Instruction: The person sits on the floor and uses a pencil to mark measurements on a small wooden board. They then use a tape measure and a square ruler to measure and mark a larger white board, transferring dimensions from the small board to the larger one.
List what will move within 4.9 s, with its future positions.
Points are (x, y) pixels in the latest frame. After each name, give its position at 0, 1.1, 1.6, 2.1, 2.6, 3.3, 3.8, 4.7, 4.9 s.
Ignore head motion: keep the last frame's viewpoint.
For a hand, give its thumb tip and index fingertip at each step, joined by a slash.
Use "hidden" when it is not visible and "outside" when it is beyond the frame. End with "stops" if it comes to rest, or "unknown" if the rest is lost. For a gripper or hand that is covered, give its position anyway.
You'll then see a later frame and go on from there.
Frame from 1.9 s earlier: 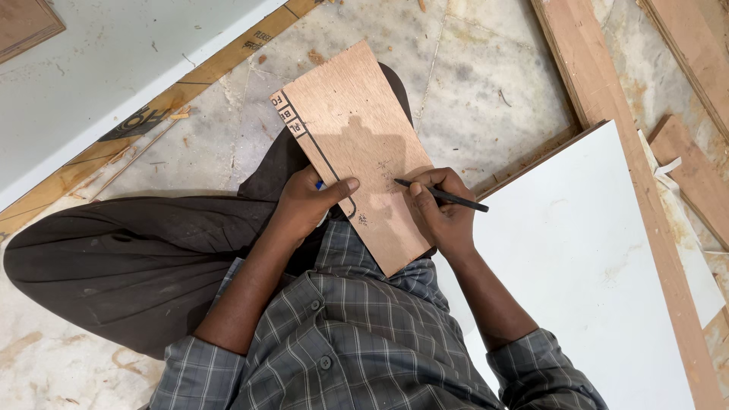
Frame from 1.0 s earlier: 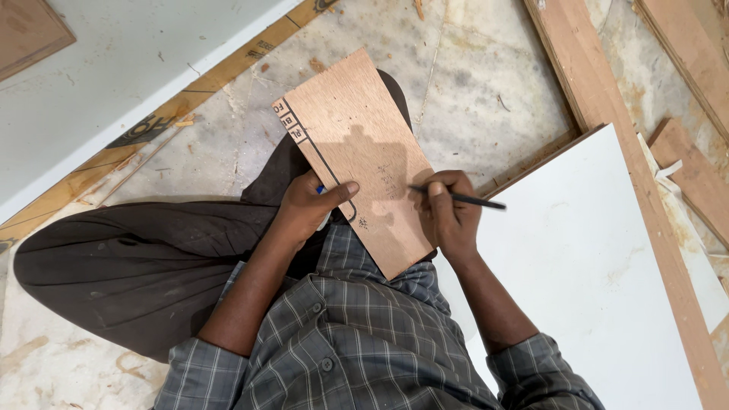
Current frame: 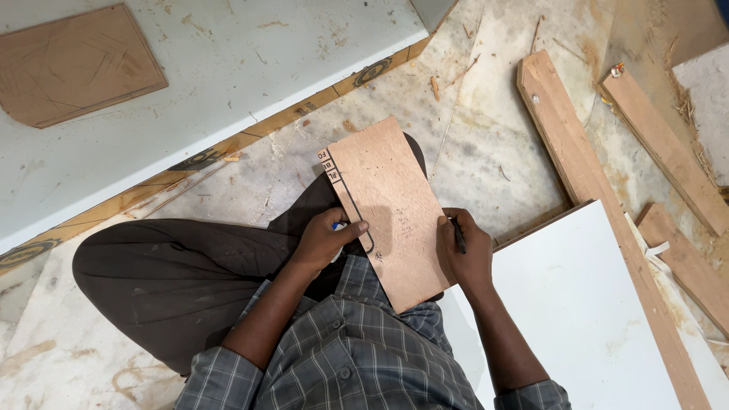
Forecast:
small wooden board: (390, 212) (404, 213) (305, 131) (114, 343) outside outside outside outside outside
black pencil: (458, 235) (464, 227) (378, 164) (153, 302) (146, 389) (142, 396) outside outside outside
blue tape measure: (338, 228) (326, 235) (309, 270) (245, 382) outside outside outside stops
left hand: (364, 225)/(362, 223) (339, 221)/(340, 223) (281, 254)/(314, 237) (190, 391)/(200, 354) outside outside outside outside outside
right hand: (444, 220)/(446, 215) (438, 219)/(444, 218) (343, 154)/(345, 148) (144, 339)/(127, 305) outside/(126, 408) outside outside outside outside

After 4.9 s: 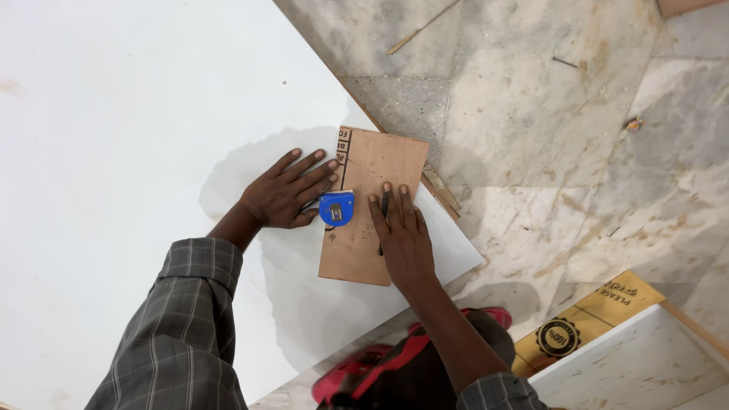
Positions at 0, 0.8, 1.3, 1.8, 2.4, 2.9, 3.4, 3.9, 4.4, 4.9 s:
small wooden board: (371, 205) (364, 214) (308, 239) (311, 237) (311, 238) (309, 249) (303, 260) stops
black pencil: (383, 222) (377, 233) (354, 234) (364, 243) (366, 240) (365, 245) (365, 237) (365, 230) (367, 233) (359, 242)
left hand: (325, 207)/(334, 173) (314, 257)/(291, 237) (333, 289)/(313, 264) (334, 290)/(322, 266) (335, 284)/(324, 262) stops
right hand: (389, 233)/(373, 193) (380, 239)/(350, 214) (353, 232)/(339, 207) (363, 238)/(353, 222) (363, 234)/(357, 216) (361, 240)/(355, 227) (349, 238)/(345, 229) (348, 233)/(345, 223) (347, 235)/(346, 228) (341, 242)/(339, 236)

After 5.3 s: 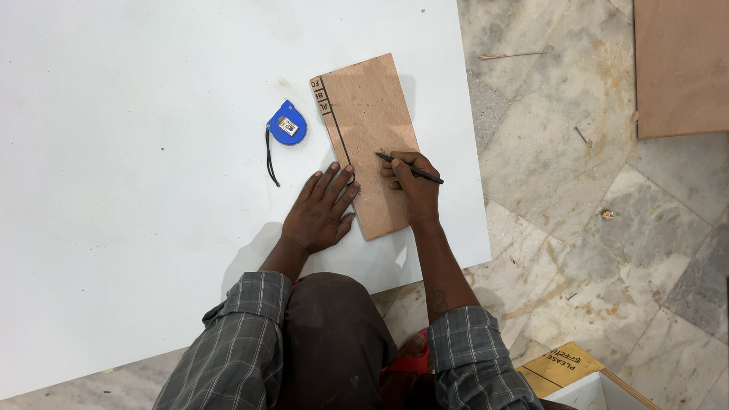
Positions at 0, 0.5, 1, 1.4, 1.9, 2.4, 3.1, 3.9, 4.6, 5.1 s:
black pencil: (410, 167) (413, 168) (408, 166) (409, 166) (409, 166) (418, 181) (428, 187) (426, 186) (420, 187) (415, 187)
right hand: (396, 160)/(392, 155) (392, 160)/(396, 158) (389, 160)/(392, 156) (390, 159)/(392, 156) (392, 158)/(393, 156) (399, 172)/(399, 168) (406, 178)/(407, 184) (403, 176)/(404, 181) (397, 179)/(399, 175) (395, 178)/(396, 170)

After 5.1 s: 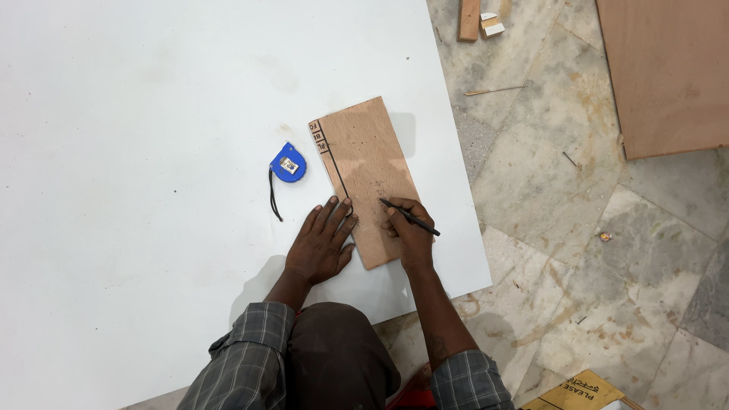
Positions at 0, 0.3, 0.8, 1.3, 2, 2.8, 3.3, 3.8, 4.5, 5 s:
left hand: (352, 244)/(355, 216) (352, 247)/(355, 216) (364, 219)/(362, 204) (356, 230)/(357, 204) (353, 245)/(356, 215) stops
right hand: (391, 209)/(391, 202) (390, 208)/(389, 210) (397, 207)/(391, 217) (395, 193)/(391, 199) (402, 208)/(399, 209) (401, 212)/(398, 205) (402, 211)/(398, 208) (396, 211)/(396, 209) (385, 215)/(391, 215) (381, 213)/(386, 214)

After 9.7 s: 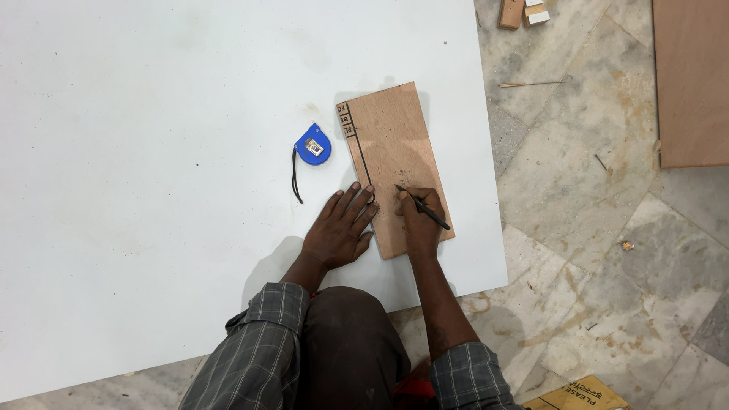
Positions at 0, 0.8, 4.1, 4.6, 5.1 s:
small wooden board: (394, 170) (394, 174) (440, 250) (432, 237) outside
black pencil: (423, 207) (428, 247) (467, 310) outside outside
right hand: (404, 194)/(407, 194) (397, 248)/(445, 219) (464, 307)/(470, 293) outside/(675, 405) outside

